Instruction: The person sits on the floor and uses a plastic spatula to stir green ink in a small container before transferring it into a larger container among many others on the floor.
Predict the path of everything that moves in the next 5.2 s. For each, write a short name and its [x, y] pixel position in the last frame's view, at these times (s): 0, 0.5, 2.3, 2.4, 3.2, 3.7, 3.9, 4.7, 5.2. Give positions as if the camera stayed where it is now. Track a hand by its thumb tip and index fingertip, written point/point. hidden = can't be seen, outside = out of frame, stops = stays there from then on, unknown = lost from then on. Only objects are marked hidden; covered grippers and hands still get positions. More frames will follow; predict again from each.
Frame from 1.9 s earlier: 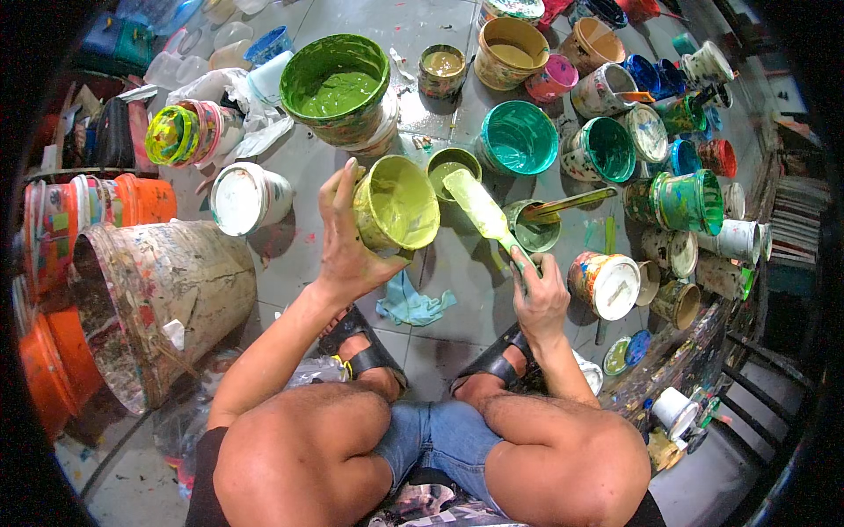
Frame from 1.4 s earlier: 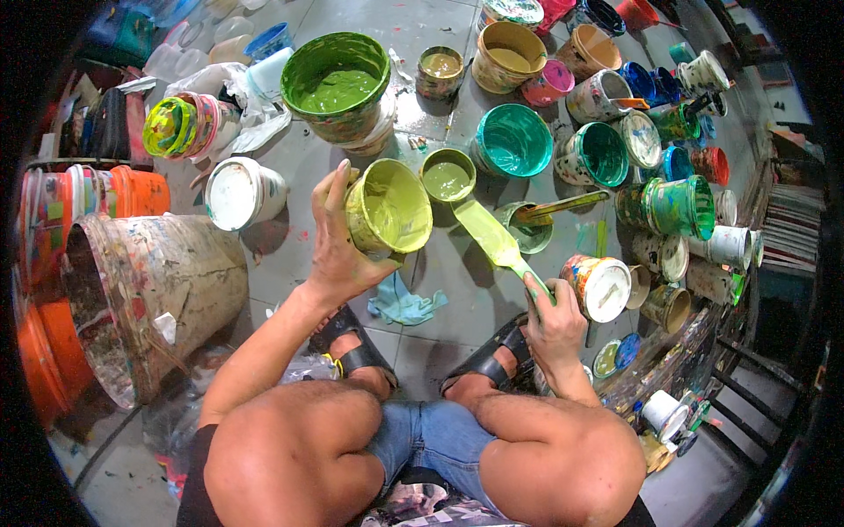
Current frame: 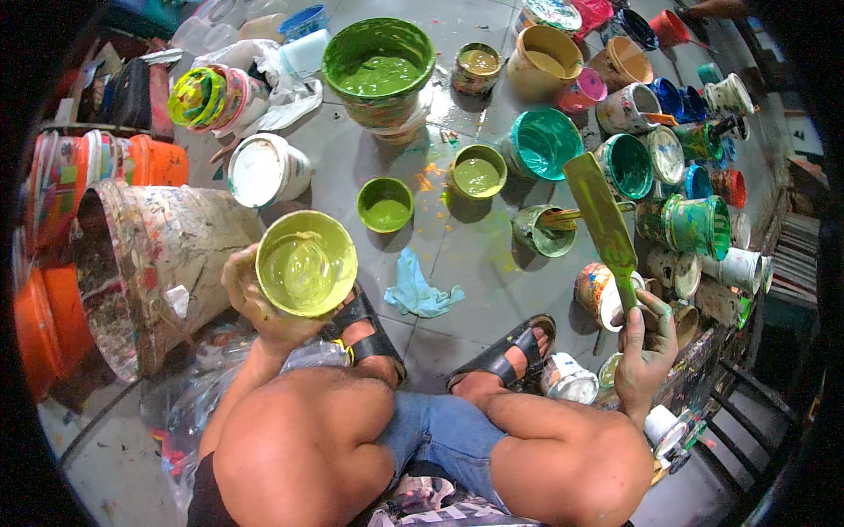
green plastic spatula: [611, 237] [601, 234] [547, 255] [546, 255] [554, 266] [555, 267] [551, 260] [543, 245] [534, 237]
pale yellow-green ink cup: [306, 265] [301, 271] [317, 234] stops
dark green ink-stained rag: [195, 95] [195, 95] [195, 95] [195, 95] [205, 100] [184, 104] [155, 98] [134, 101] [66, 300]
neon yellow paint-smeared container: [199, 99] [199, 99] [199, 99] [199, 99] [199, 99] [200, 101] [187, 92] [151, 113] [151, 113]
left hand: [348, 297]/[253, 250] [336, 300]/[246, 264] [299, 274]/[264, 240] [297, 275]/[266, 242] [209, 97]/[207, 103] [192, 96]/[185, 106] [154, 95]/[155, 97] [89, 97]/[93, 96] unknown
right hand: [636, 310]/[640, 292] [638, 306]/[645, 283] [585, 309]/[594, 284] [584, 309]/[593, 283] [586, 318]/[594, 295] [587, 318]/[595, 296] [584, 313]/[591, 289] [584, 303]/[593, 273] [575, 292]/[583, 263]

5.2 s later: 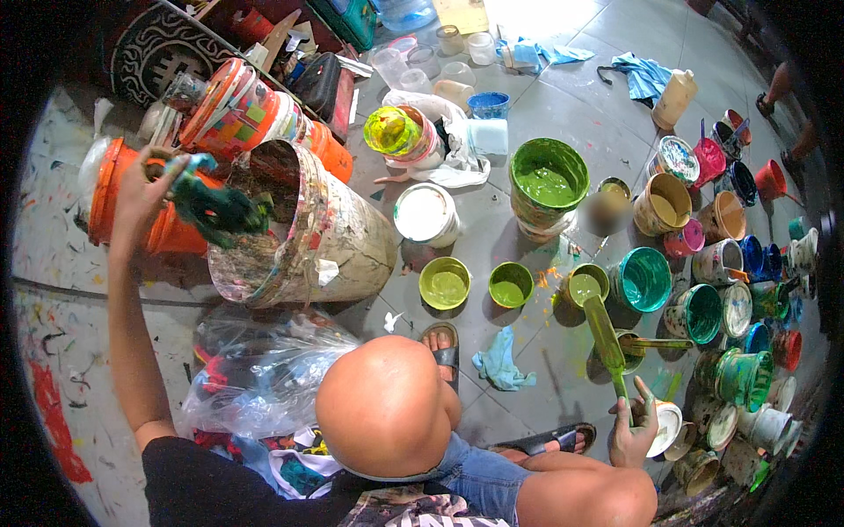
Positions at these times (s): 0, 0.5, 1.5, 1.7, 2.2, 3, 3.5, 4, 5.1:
green plastic spatula: [609, 349] [607, 363] [604, 375] [607, 373] [629, 381] [623, 398] [625, 408] [627, 416] [611, 418]
dark green ink-stained rag: [214, 204] [236, 211] [289, 228] [289, 228] hidden hidden hidden hidden hidden
neon yellow paint-smeared container: [392, 132] [392, 132] [385, 141] [395, 144] [541, 374] [567, 362] stops
olive ink cup with orange stains: [585, 285] [585, 285] [585, 285] [585, 285] [585, 285] [585, 285] [585, 285] [586, 290] [562, 345]
left hand: [186, 160]/[177, 169] [437, 199]/[418, 186] [425, 156]/[334, 143] [432, 162]/[345, 141] [527, 394]/[533, 327] [528, 364]/[539, 313] [573, 315]/[552, 263] [587, 312]/[568, 249] [519, 340]/[592, 315]
right hand: [624, 402]/[638, 381] [618, 416]/[634, 394] [612, 423]/[628, 404] [617, 419]/[631, 401] [630, 438]/[648, 419] [621, 452]/[642, 436] [621, 462]/[642, 447] [618, 468]/[639, 454] [612, 465]/[621, 457]

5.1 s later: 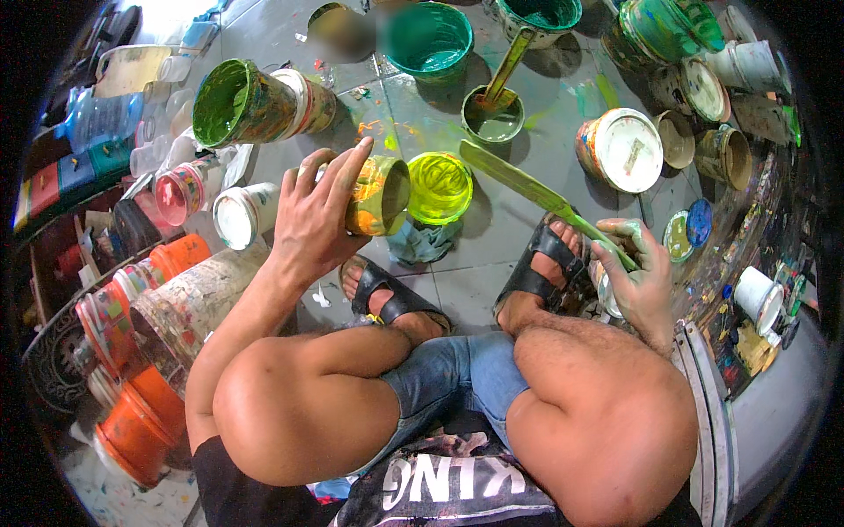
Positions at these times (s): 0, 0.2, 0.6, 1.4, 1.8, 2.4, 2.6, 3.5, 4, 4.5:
green plastic spatula: [541, 195] [539, 195] [543, 196] [542, 193] [524, 216] [514, 223] [506, 219] [501, 220] [495, 210] [502, 197]
olive ink cup with orange stains: [374, 196] [382, 195] [389, 195] [375, 189] [372, 220] [382, 219] [383, 228] [373, 219] [376, 211] [387, 205]
left hand: [359, 228]/[366, 140] [365, 225]/[379, 137] [370, 221]/[392, 136] [371, 234]/[346, 136] [377, 248]/[373, 184] [392, 266]/[362, 164] [392, 265]/[352, 168] [379, 234]/[351, 208] [381, 224]/[357, 181] [386, 217]/[371, 165]
right hand: [598, 245]/[603, 224] [599, 248]/[606, 231] [599, 247]/[607, 226] [598, 244]/[607, 219] [590, 258]/[600, 242] [575, 256]/[584, 239] [569, 249]/[579, 234] [567, 249]/[574, 234] [570, 257]/[578, 241] [597, 252]/[590, 223]

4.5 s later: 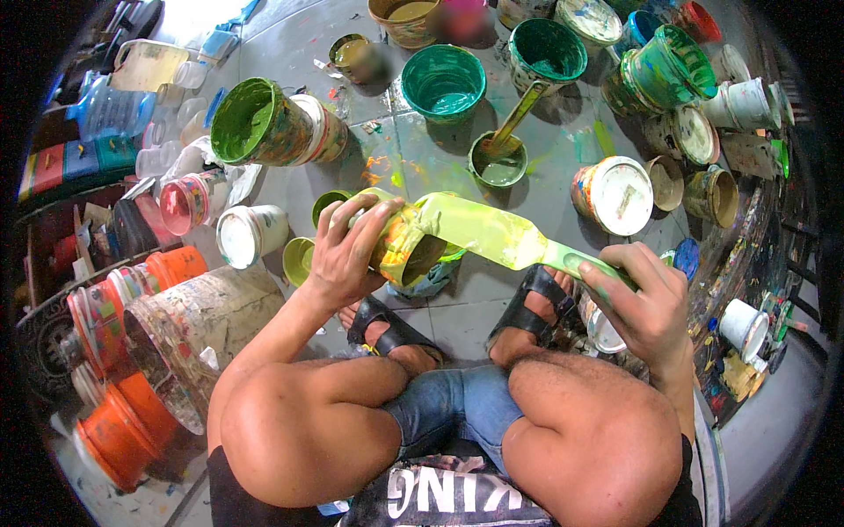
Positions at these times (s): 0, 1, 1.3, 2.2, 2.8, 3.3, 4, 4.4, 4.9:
green plastic spatula: [508, 241] [444, 237] [453, 241] [437, 229] [446, 219] [443, 226] [447, 235] [458, 225] [451, 222]
neon yellow paint-smeared container: [446, 237] [446, 237] [446, 237] [455, 215] [464, 221] stops
olive ink cup with orange stains: [401, 241] [385, 123] [396, 143] [400, 149] stops
left hand: [393, 252]/[387, 201] [421, 137]/[332, 110] [435, 153]/[349, 133] [473, 229]/[431, 186] [474, 232]/[441, 190] [475, 229]/[442, 188] [477, 232]/[444, 187] [474, 236]/[452, 194] [475, 239]/[447, 192]
right hand: [590, 292]/[587, 266] [491, 255]/[487, 243] [502, 255]/[499, 247] [474, 238]/[480, 237] [469, 229]/[477, 227] [467, 224]/[474, 222] [478, 233]/[486, 229] [478, 223]/[483, 218] [474, 231]/[480, 227]

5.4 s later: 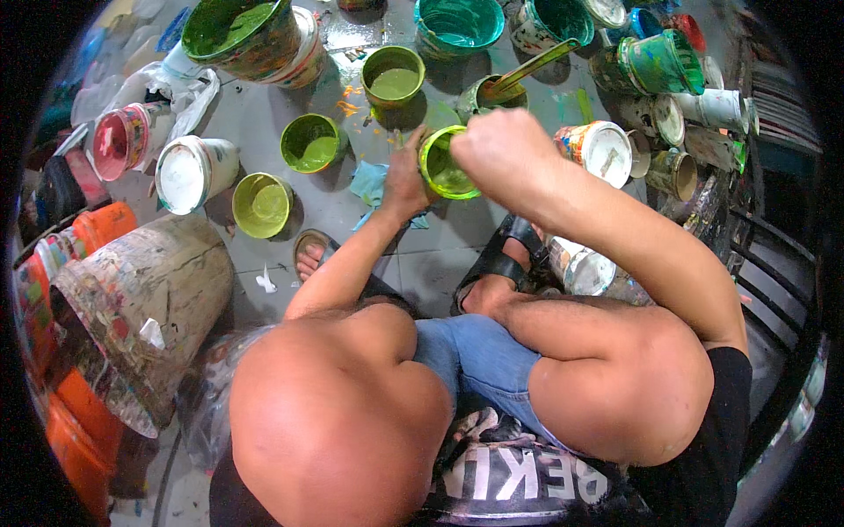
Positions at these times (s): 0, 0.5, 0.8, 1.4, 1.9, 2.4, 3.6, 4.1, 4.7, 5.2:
green plastic spatula: [451, 165] [453, 172] [456, 166] [458, 160] [530, 188] [528, 167] [446, 138] [451, 156] [432, 148] [470, 99]
neon yellow paint-smeared container: [452, 163] [453, 164] [452, 165] [451, 165] [471, 188] [458, 188] [403, 116] [395, 155] [392, 146] [370, 125]
left hand: [448, 181]/[428, 132] [449, 184]/[428, 132] [449, 183]/[428, 131] [447, 186]/[423, 130] [392, 154]/[433, 138] [417, 132]/[452, 149] [327, 85]/[395, 72] [353, 100]/[397, 94] [339, 108]/[381, 92] [282, 100]/[316, 71]
right hand: [482, 170]/[486, 166] [481, 168]/[486, 162] [482, 159]/[486, 151] [484, 164]/[489, 155] [577, 204]/[576, 189] [582, 198]/[585, 154] [493, 206]/[497, 198] [504, 202]/[504, 200] [501, 164]/[500, 164] [520, 139]/[529, 136]

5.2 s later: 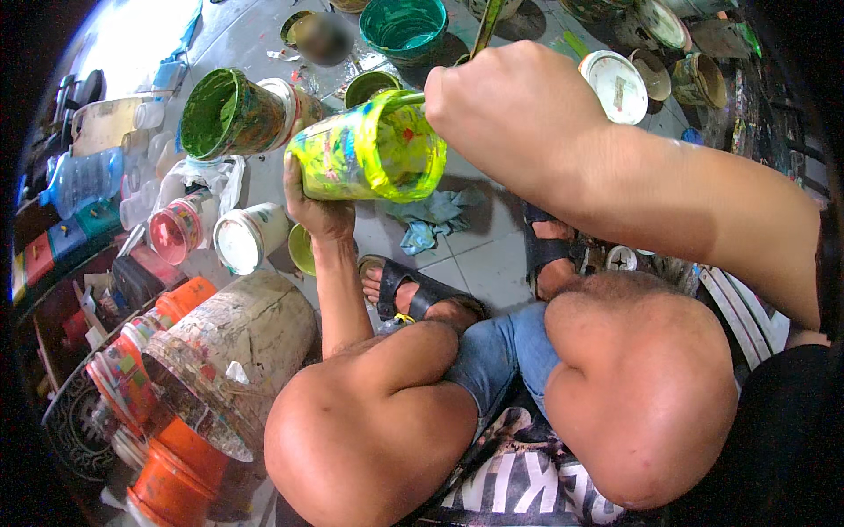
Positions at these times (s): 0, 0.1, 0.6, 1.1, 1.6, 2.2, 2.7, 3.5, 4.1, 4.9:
green plastic spatula: [409, 100] [425, 113] [375, 189] [384, 169] [396, 172] [399, 171] [406, 163] [436, 191] [448, 174] [424, 144]
neon yellow paint-smeared container: [369, 152] [364, 155] [349, 165] [375, 171] [392, 161] [404, 158] [403, 153] [428, 166] [440, 165] [452, 169]
left hand: [283, 162]/[304, 126] [276, 163]/[293, 123] [274, 154]/[305, 119] [326, 145]/[358, 118] [344, 139]/[372, 113] [362, 135]/[400, 111] [369, 136]/[406, 110] [388, 140]/[420, 124] [393, 144]/[427, 124] [407, 143]/[448, 130]
right hand: [475, 113]/[483, 105] [480, 128]/[494, 122] [425, 227]/[459, 232] [444, 181]/[448, 179] [466, 195]/[470, 190] [473, 159]/[476, 150] [470, 188]/[474, 181] [493, 196]/[495, 191] [530, 181]/[534, 173] [486, 149]/[500, 146]

